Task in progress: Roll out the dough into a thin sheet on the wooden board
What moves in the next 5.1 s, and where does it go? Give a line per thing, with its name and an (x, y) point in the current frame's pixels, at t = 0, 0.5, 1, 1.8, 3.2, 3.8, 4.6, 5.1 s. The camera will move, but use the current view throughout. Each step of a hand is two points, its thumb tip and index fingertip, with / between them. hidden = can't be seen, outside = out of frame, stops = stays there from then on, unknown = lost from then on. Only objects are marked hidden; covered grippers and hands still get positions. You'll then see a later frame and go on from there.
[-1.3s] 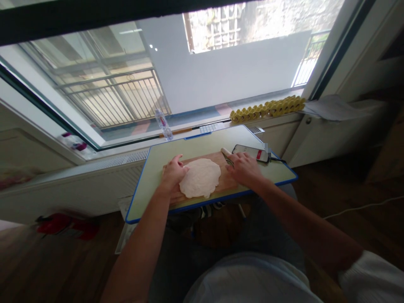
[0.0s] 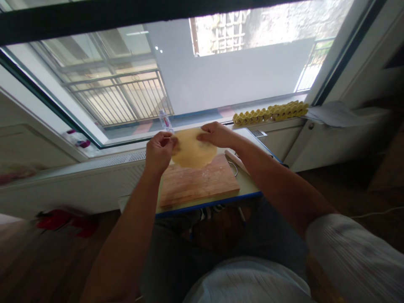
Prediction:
flat round dough sheet: (193, 148) (188, 162) stops
wooden rolling pin: (235, 161) (237, 162) (233, 161) (227, 170) (226, 170) (226, 162) (203, 153) (202, 148)
left hand: (180, 139)/(175, 138) (186, 192)/(189, 192) (196, 173)/(197, 168) (214, 164)/(214, 158) (213, 170)/(211, 161) (217, 153)/(216, 149) (193, 149)/(195, 151) (193, 146)/(197, 147)
right hand: (199, 139)/(203, 141) (233, 174)/(230, 170) (240, 170)/(240, 164) (234, 173)/(234, 167) (233, 172)/(232, 166) (235, 166)/(234, 160) (215, 160)/(212, 157) (211, 154)/(209, 152)

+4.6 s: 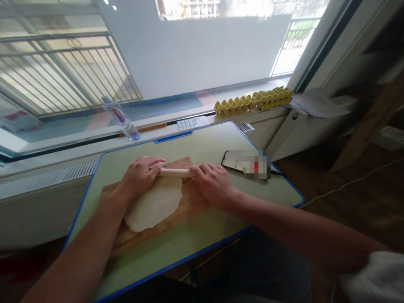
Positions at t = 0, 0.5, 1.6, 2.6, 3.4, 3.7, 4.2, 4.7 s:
wooden rolling pin: (177, 173) (177, 167) (181, 180) (183, 175) (185, 181) (183, 174) (191, 189) (178, 174)
left hand: (162, 163)/(166, 163) (162, 156)/(169, 155) (168, 167)/(169, 158) (171, 164)/(170, 154) (178, 173)/(176, 161) (175, 162)/(174, 153) (192, 196)/(186, 175) (171, 183)/(167, 178)
right hand: (196, 178)/(192, 171) (189, 167)/(186, 165) (185, 178)/(184, 173) (189, 161)/(190, 159) (189, 164)/(190, 162) (189, 162)/(192, 161) (189, 163)/(191, 160) (183, 169)/(189, 166)

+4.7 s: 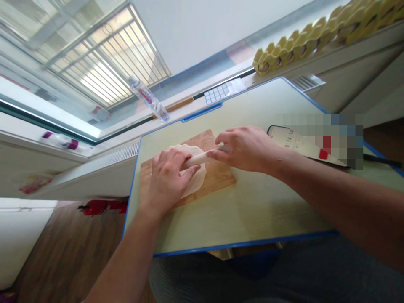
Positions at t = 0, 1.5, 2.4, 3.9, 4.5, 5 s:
wooden rolling pin: (204, 157) (207, 168) (210, 180) (189, 175) (188, 176) (189, 167)
left hand: (197, 168)/(194, 162) (192, 162)/(189, 149) (207, 192)/(193, 167) (173, 156)/(173, 147) (163, 150)/(163, 150) (175, 156)/(172, 140)
right hand: (209, 152)/(217, 147) (208, 157)/(212, 146) (207, 157)/(211, 147) (205, 172)/(203, 167) (201, 178)/(196, 169) (192, 170)/(196, 157)

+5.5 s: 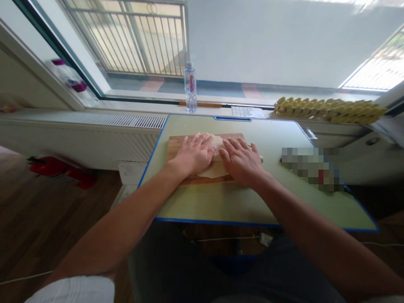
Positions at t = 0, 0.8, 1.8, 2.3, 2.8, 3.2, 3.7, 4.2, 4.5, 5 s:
wooden rolling pin: (219, 153) (215, 148) (224, 170) (217, 153) (216, 155) (201, 142) (213, 152) (195, 140) (198, 141) (218, 145)
left hand: (214, 147)/(212, 136) (213, 148)/(210, 138) (224, 195)/(214, 161) (216, 145)/(205, 135) (214, 153)/(201, 140) (195, 127)/(189, 124) (212, 149)/(202, 136) (190, 122)/(187, 122) (195, 124)/(191, 125) (218, 151)/(211, 136)
right hand: (221, 149)/(223, 140) (218, 146)/(220, 137) (233, 174)/(235, 155) (222, 141)/(226, 132) (219, 144)/(221, 134) (203, 118)/(209, 121) (218, 145)/(218, 135) (203, 128)/(204, 126) (204, 128)/(205, 129) (226, 147)/(226, 142)

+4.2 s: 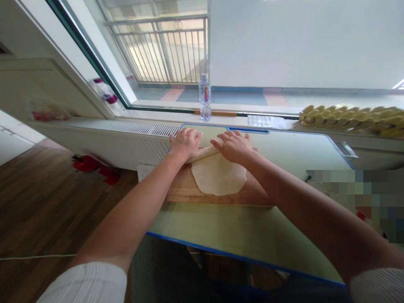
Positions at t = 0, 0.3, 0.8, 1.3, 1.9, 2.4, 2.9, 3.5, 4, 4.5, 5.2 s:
flat round dough sheet: (218, 173) (218, 173) (218, 173) (218, 173) (232, 173) (239, 206) stops
wooden rolling pin: (206, 152) (208, 153) (228, 162) (243, 147) (248, 150) (243, 153) (237, 177) (228, 173) (229, 178) (224, 166) (226, 169)
wooden cutting board: (218, 177) (218, 177) (218, 177) (218, 177) (218, 177) (214, 182) (232, 199) (233, 205) stops
left hand: (201, 134)/(199, 134) (206, 136)/(202, 137) (226, 170)/(221, 152) (238, 186)/(235, 185) (240, 201)/(239, 204) (202, 149)/(202, 144) (199, 166)/(204, 160) (211, 167)/(209, 155) (211, 172)/(209, 160) (210, 154)/(209, 147) (213, 157)/(212, 150)
right hand: (213, 141)/(216, 139) (215, 142)/(217, 142) (237, 164)/(237, 158) (250, 154)/(252, 153) (252, 156)/(255, 156) (250, 159)/(252, 157) (253, 183)/(253, 178) (242, 170)/(243, 158) (244, 175)/(248, 159) (238, 154)/(241, 149) (237, 161)/(243, 152)

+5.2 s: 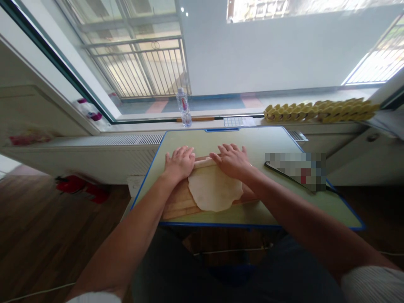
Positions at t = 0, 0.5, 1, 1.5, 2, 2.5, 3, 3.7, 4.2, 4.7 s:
wooden rolling pin: (205, 162) (207, 167) (207, 160) (211, 166) (218, 158) (216, 169) (198, 189) (201, 188) (186, 182) (184, 179)
left hand: (192, 154)/(193, 149) (195, 161)/(194, 154) (197, 151)/(195, 146) (201, 166)/(197, 155) (211, 147)/(208, 141) (208, 171)/(204, 158) (195, 200)/(192, 186) (204, 209)/(199, 187) (185, 188)/(184, 175) (182, 181)/(179, 170)
right hand: (211, 154)/(217, 147) (214, 162)/(220, 151) (212, 153)/(218, 145) (219, 169)/(223, 155) (225, 157)/(231, 148) (224, 180)/(228, 162) (197, 175)/(201, 159) (199, 176)/(201, 160) (180, 164)/(184, 152) (178, 161)/(183, 151)

